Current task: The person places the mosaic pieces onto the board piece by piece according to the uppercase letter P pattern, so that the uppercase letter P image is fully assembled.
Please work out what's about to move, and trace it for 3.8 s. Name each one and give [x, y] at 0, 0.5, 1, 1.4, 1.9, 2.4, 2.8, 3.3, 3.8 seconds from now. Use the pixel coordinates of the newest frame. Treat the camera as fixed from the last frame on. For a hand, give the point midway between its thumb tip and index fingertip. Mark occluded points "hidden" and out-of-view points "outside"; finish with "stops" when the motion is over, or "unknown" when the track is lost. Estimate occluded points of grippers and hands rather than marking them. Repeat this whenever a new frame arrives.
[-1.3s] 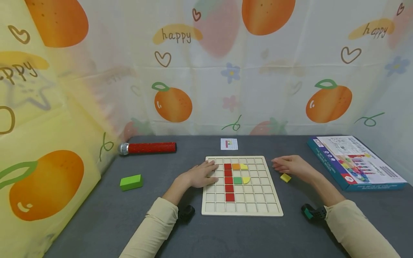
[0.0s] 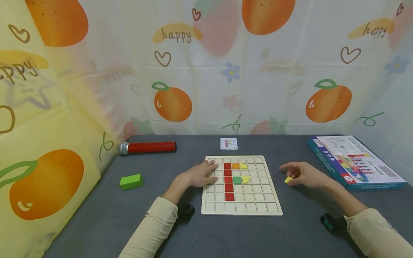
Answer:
yellow square mosaic piece: [288, 180] [288, 173] [278, 170] [268, 169] [258, 170] [250, 171] [248, 171] stops
right hand: [279, 176] [280, 172] [270, 167] [261, 168] [253, 169] [247, 168] [245, 169] stops

